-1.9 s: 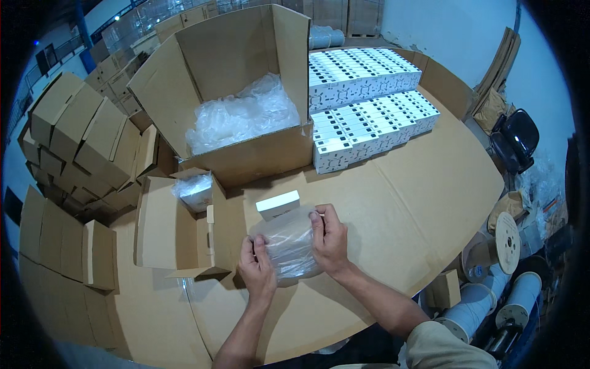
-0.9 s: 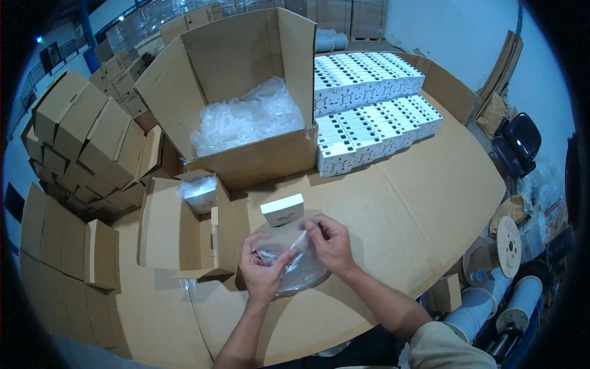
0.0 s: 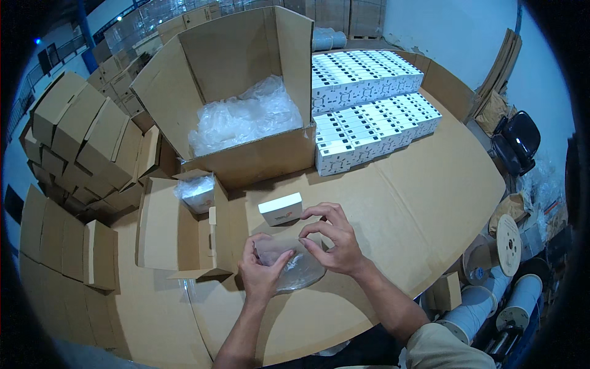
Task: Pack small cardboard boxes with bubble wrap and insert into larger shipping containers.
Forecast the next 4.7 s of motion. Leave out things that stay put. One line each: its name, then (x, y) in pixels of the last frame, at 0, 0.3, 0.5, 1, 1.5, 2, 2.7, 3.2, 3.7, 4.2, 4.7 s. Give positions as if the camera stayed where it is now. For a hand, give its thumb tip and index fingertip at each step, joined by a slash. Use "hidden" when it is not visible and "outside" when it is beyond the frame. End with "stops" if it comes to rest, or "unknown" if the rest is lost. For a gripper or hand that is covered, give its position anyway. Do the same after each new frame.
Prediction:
small white box with red logo: (281, 209) (281, 209) (281, 209) (281, 209) (281, 209) (281, 209) (309, 175) (299, 197) (291, 215) (287, 225) (286, 233)
clear plastic bag: (290, 262) (290, 261) (292, 263) (291, 260) (290, 249) (288, 248) (283, 247) (282, 250) (285, 250) stops
left hand: (294, 252)/(269, 237) (292, 253)/(272, 239) (292, 252)/(273, 239) (298, 257)/(278, 238) (296, 257)/(281, 243) (295, 257)/(278, 244) stops
right hand: (305, 241)/(307, 236) (304, 250)/(304, 243) (302, 250)/(302, 242) (294, 250)/(292, 244) (317, 213)/(303, 212) (310, 199)/(303, 183) (333, 188)/(341, 173) (323, 204)/(331, 188) (317, 214)/(323, 199) (309, 216)/(312, 204) (304, 218)/(306, 210)

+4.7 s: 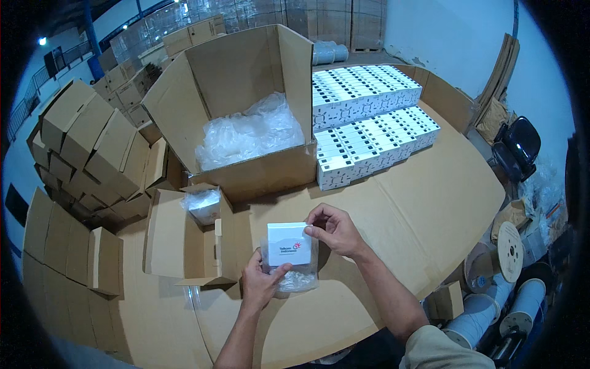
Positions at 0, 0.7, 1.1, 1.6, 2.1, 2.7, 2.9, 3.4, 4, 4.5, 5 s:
small white box with red logo: (289, 244) (275, 248) (279, 252) (280, 238) (285, 237) stops
clear plastic bag: (290, 263) (284, 259) (279, 249) (278, 234) (282, 233) (286, 238) stops
left hand: (292, 264)/(279, 251) (252, 245)/(260, 246) (245, 241)/(253, 226) (243, 228)/(253, 214) (273, 231)/(265, 217) (275, 235)/(278, 231) (272, 233)/(273, 233) (269, 227)/(262, 227) (269, 227)/(251, 218) (289, 242)/(291, 229) (289, 239)/(278, 226)
right hand: (306, 230)/(308, 223) (296, 233)/(296, 232) (295, 226)/(294, 222) (290, 242)/(292, 217) (294, 241)/(291, 221) (301, 231)/(296, 227) (301, 226)/(307, 232) (304, 226)/(300, 212) (299, 236)/(293, 225) stops

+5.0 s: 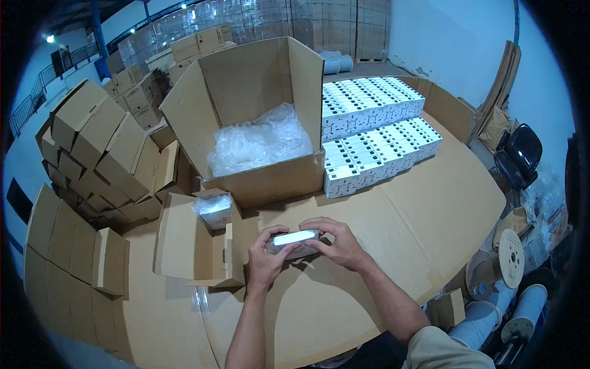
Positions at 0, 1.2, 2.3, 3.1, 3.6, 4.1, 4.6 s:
small white box with red logo: (296, 244) (211, 201) (216, 221) (212, 217) stops
clear plastic bag: (293, 243) (209, 201) (214, 217) stops
small white box with red logo: hidden hidden hidden hidden hidden (404, 165) (410, 183)
left hand: (297, 245)/(287, 232) (296, 323)/(275, 304) (294, 322)/(275, 304) (290, 253)/(282, 234) (288, 237)/(282, 221) (290, 236)/(283, 221) (283, 242)/(280, 225)
right hand: (308, 243)/(302, 227) (238, 201)/(236, 186) (229, 218)/(230, 215) (352, 226)/(349, 205) (409, 179)/(413, 157) (413, 175)/(417, 158) (420, 187)/(418, 176)

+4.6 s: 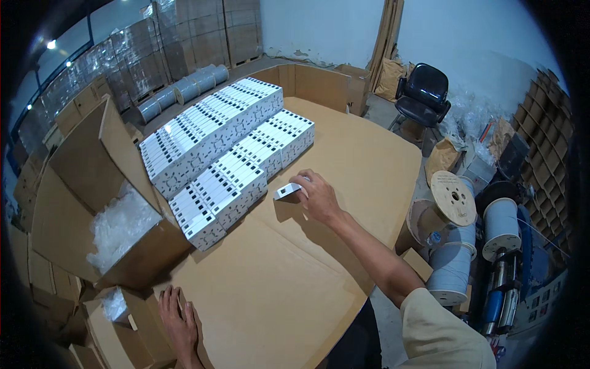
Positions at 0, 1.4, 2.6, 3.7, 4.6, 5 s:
small white box with red logo: (289, 191) (178, 290) (180, 300) (174, 303) stops
clear plastic bag: hidden hidden hidden hidden (110, 249) (198, 318)
left hand: (187, 307)/(177, 292) (183, 303)/(171, 290) (191, 313)/(169, 300) (152, 207)/(147, 203) (97, 245)/(107, 250) (176, 316)/(186, 318)
right hand: (301, 191)/(293, 181) (206, 288)/(204, 281) (207, 294)/(201, 278) (222, 286)/(216, 269) (214, 271)/(214, 262) (202, 320)/(190, 302)

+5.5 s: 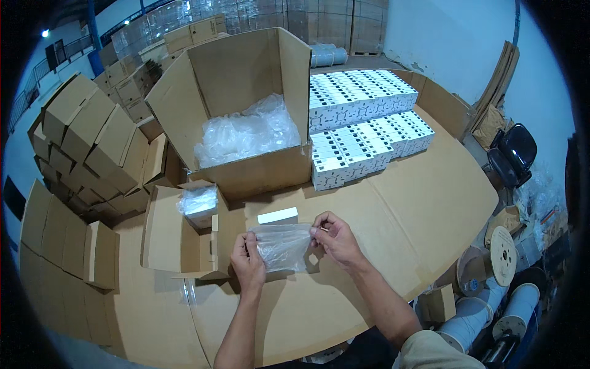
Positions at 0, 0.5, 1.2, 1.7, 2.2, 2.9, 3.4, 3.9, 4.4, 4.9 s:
clear plastic bag: (281, 247) (276, 243) (288, 221) (287, 227) (288, 261) (286, 262) (288, 255) stops
left hand: (250, 233)/(257, 242) (244, 235)/(250, 240) (270, 242)/(257, 233) (286, 253)/(277, 241) (264, 243)/(270, 242) (288, 251)/(264, 240) (273, 242)/(263, 238) (262, 241)/(266, 247) (256, 241)/(261, 246) (269, 240)/(268, 238)
right hand: (310, 231)/(313, 226) (295, 250)/(295, 244) (298, 237)/(295, 235) (320, 222)/(309, 225) (306, 239)/(302, 245) (304, 237)/(296, 235) (301, 237)/(297, 239) (315, 227)/(311, 234) (287, 252)/(286, 246) (301, 232)/(295, 232)

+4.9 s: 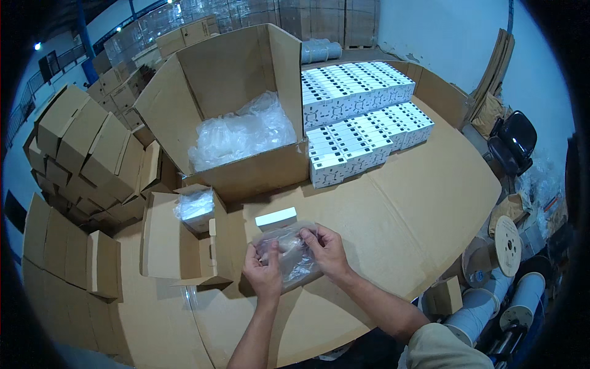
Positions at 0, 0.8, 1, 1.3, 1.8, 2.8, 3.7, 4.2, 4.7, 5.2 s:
small white box with red logo: (277, 221) (277, 221) (277, 221) (277, 221) (277, 221) (277, 221) (279, 222) (303, 207) (295, 200) (287, 208)
left hand: (269, 242)/(268, 240) (252, 241)/(256, 239) (271, 241)/(267, 241) (293, 247)/(283, 243) (296, 251)/(283, 245) (296, 262)/(280, 248) (289, 258)/(275, 246) stops
right hand: (301, 232)/(296, 233) (305, 230)/(305, 239) (311, 228)/(310, 237) (310, 224)/(306, 228) (307, 236)/(307, 224) (294, 252)/(291, 245) (304, 226)/(290, 205) (320, 212)/(314, 194) (318, 208)/(327, 200) (312, 214)/(320, 207)

